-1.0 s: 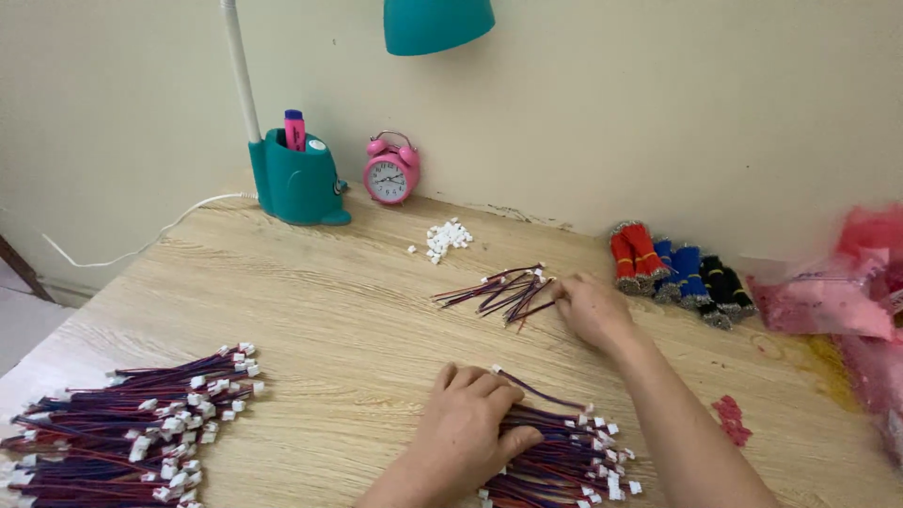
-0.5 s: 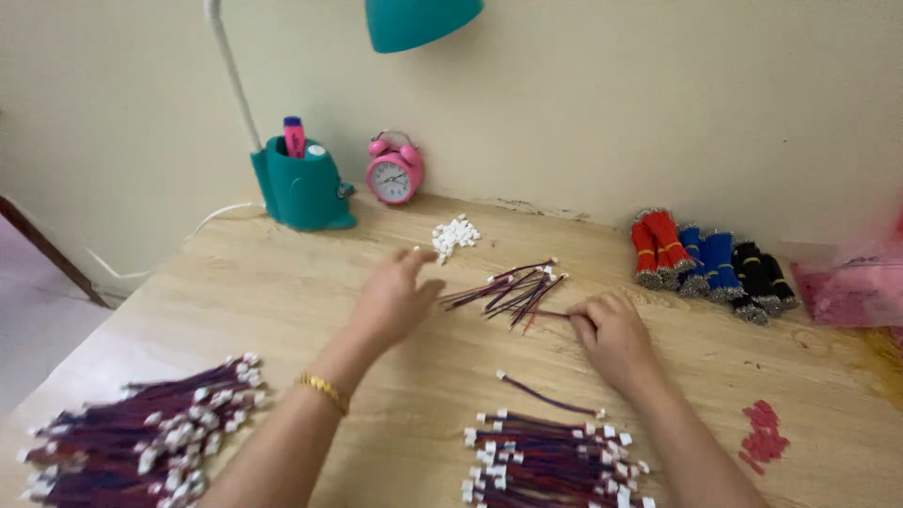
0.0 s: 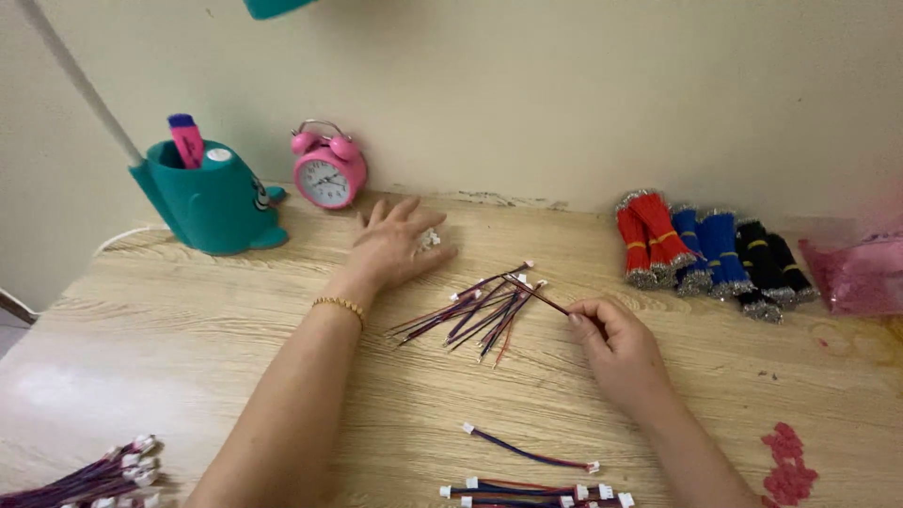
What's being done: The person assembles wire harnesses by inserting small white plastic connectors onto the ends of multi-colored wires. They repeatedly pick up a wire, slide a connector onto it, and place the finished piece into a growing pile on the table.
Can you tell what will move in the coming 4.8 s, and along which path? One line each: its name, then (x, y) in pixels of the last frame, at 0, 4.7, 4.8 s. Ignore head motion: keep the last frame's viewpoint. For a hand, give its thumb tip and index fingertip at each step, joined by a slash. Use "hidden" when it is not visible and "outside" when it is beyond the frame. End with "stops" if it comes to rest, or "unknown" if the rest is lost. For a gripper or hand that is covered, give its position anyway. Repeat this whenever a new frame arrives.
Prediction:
multi-colored wire with one white connector: (543, 298) outside hidden
left hand: (451, 253)/(443, 221) (651, 440)/(588, 242) outside/(585, 252)

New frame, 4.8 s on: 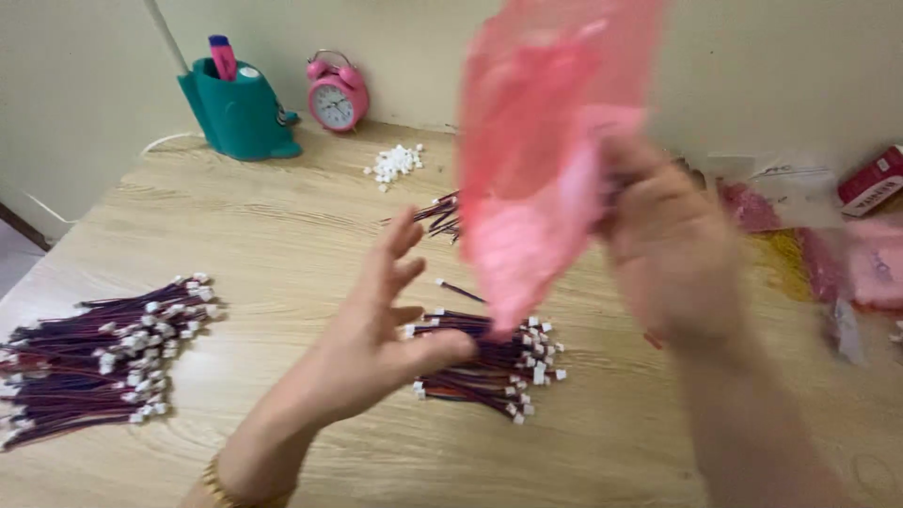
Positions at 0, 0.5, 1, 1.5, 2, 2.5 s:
pink plastic bag of connectors: (543, 162) (310, 217) (262, 229) (385, 301) (370, 331) (357, 357)
left hand: (465, 343)/(408, 212) (360, 330)/(313, 237) (307, 342)/(254, 245) (279, 417)/(195, 276) (193, 319)/(231, 299) (210, 343)/(260, 331)
right hand: (646, 196)/(617, 148) (367, 319)/(348, 247) (373, 329)/(338, 320) (415, 370)/(377, 329) (391, 354)/(408, 313) (384, 365)/(397, 334)

